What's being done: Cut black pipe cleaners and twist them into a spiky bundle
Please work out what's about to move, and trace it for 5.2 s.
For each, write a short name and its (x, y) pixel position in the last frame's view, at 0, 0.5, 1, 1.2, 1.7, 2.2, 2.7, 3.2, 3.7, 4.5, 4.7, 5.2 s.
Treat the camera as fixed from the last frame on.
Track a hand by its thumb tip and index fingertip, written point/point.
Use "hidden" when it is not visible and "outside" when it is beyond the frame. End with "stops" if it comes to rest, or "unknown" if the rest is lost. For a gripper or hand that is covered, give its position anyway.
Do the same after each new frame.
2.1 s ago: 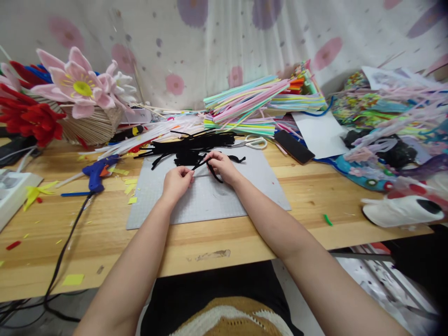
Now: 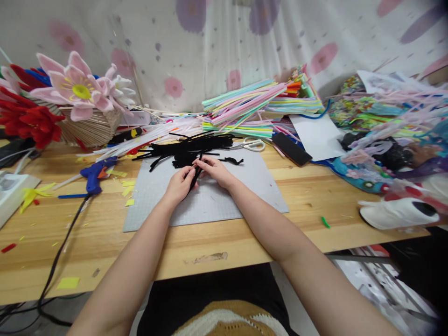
black pipe cleaner bundle: (197, 173) (197, 169) (203, 172) (203, 176) (192, 175) (193, 177) (192, 177) (193, 177) (191, 173) (177, 167) (176, 167) (183, 165)
left hand: (196, 170)/(197, 173) (195, 170)/(192, 174) (201, 163)/(200, 165) (208, 171)/(205, 171) (195, 165)/(191, 162) (196, 170)/(190, 166) (197, 172)/(191, 166) (196, 172)/(191, 167) (192, 164)/(184, 168) (165, 148)/(168, 155) (160, 148)/(164, 156) (174, 152)/(181, 155)
right hand: (197, 161)/(196, 164) (209, 148)/(209, 154) (206, 148)/(207, 155) (201, 150)/(203, 153) (192, 174)/(193, 172) (191, 173)/(197, 173) (195, 173)/(200, 173) (195, 172)/(198, 172) (190, 170)/(193, 171) (180, 168)/(187, 178) (178, 169)/(185, 179) (184, 166)/(187, 176)

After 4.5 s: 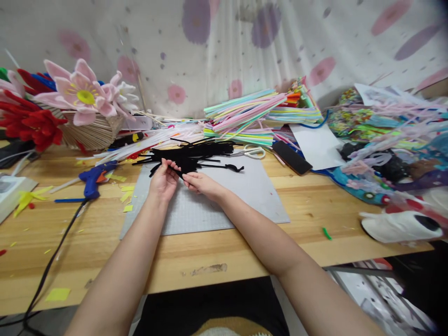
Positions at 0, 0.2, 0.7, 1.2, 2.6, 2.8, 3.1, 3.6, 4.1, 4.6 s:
black pipe cleaner bundle: (178, 173) (176, 173) (184, 171) (176, 174) (179, 172) (174, 186) (186, 174) (187, 176) (192, 173) (190, 176)
left hand: (165, 154)/(169, 161) (161, 154)/(165, 161) (175, 158)/(182, 161) (164, 160)/(168, 161) unknown
right hand: (181, 174)/(187, 184) (178, 175)/(185, 185) (184, 172)/(187, 182) (178, 175)/(182, 185) (173, 156)/(175, 173) (169, 178)/(171, 195) (182, 160)/(179, 173) (183, 164)/(183, 173) (190, 170)/(190, 180) (185, 178)/(190, 182)

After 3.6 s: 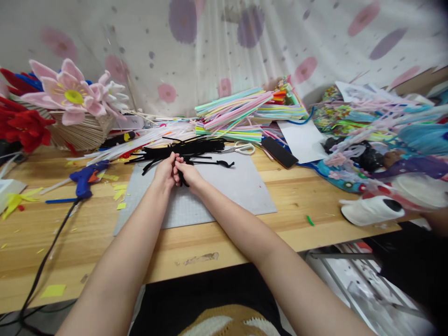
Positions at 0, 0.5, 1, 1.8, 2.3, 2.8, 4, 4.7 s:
black pipe cleaner bundle: (179, 173) (184, 169) (182, 172) (183, 177) (184, 178) (178, 178) (188, 175) (184, 179)
left hand: (173, 150)/(178, 155) (175, 148)/(179, 150) (181, 158)/(181, 161) (191, 169)/(190, 171) (192, 170)/(190, 172) (185, 169)/(186, 170) (192, 170)/(190, 172) (189, 171)/(191, 171)
right hand: (174, 160)/(175, 170) (182, 166)/(182, 176) (177, 174)/(182, 178) (195, 159)/(198, 161) (187, 167)/(191, 168) (200, 159)/(203, 151) (189, 165)/(197, 166) (194, 164)/(197, 162)

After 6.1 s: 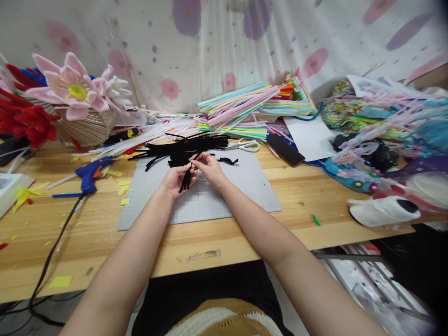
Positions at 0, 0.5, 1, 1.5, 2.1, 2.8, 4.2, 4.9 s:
black pipe cleaner bundle: (187, 176) (188, 176) (191, 168) (185, 173) (190, 172) (197, 172) (195, 174) (194, 175)
left hand: (191, 166)/(194, 165) (192, 167)/(193, 166) (195, 169)/(194, 171) (187, 161)/(186, 163) (189, 159)/(188, 161) (188, 165)/(190, 165) (198, 175)/(188, 171) (189, 168)/(186, 172)
right hand: (189, 160)/(194, 162) (191, 162)/(193, 163) (193, 164)/(197, 167) (191, 162)/(191, 164) (187, 167)/(188, 168) (197, 174)/(201, 176) (192, 171)/(194, 174) (190, 176)/(193, 180)

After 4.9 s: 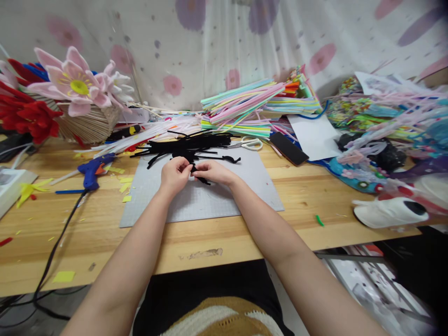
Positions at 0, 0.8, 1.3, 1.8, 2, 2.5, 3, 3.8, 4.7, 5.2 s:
left hand: (191, 166)/(188, 169) (189, 158)/(186, 163) (191, 160)/(191, 160) (192, 160)/(191, 162) (194, 159)/(190, 163) (194, 158)/(190, 161) (190, 161)/(188, 163) (198, 165)/(191, 169) (196, 165)/(191, 165) (199, 167)/(193, 169)
right hand: (192, 174)/(195, 178) (191, 166)/(192, 173) (194, 164)/(199, 172) (192, 167)/(197, 174) (192, 168)/(196, 174) (192, 165)/(193, 172) (194, 170)/(193, 169) (192, 174)/(194, 171) (197, 169)/(198, 172) (197, 165)/(198, 173)

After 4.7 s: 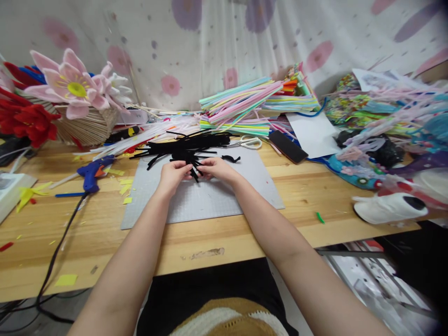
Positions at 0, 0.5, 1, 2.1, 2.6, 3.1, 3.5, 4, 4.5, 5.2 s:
black pipe cleaner bundle: (195, 172) (195, 172) (194, 170) (192, 170) (200, 163) stops
left hand: (196, 166)/(191, 166) (199, 168)/(193, 169) (195, 164)/(191, 165) (196, 163)/(191, 164) (198, 167)/(187, 161) (195, 160)/(191, 163) (199, 162)/(201, 165) stops
right hand: (197, 169)/(198, 172) (197, 166)/(198, 173) (194, 168)/(193, 171) (189, 171)/(195, 175) (197, 162)/(200, 166) (197, 160)/(197, 160) (196, 160)/(195, 161) (197, 159)/(195, 161) (197, 159)/(201, 165) (197, 157)/(198, 162)

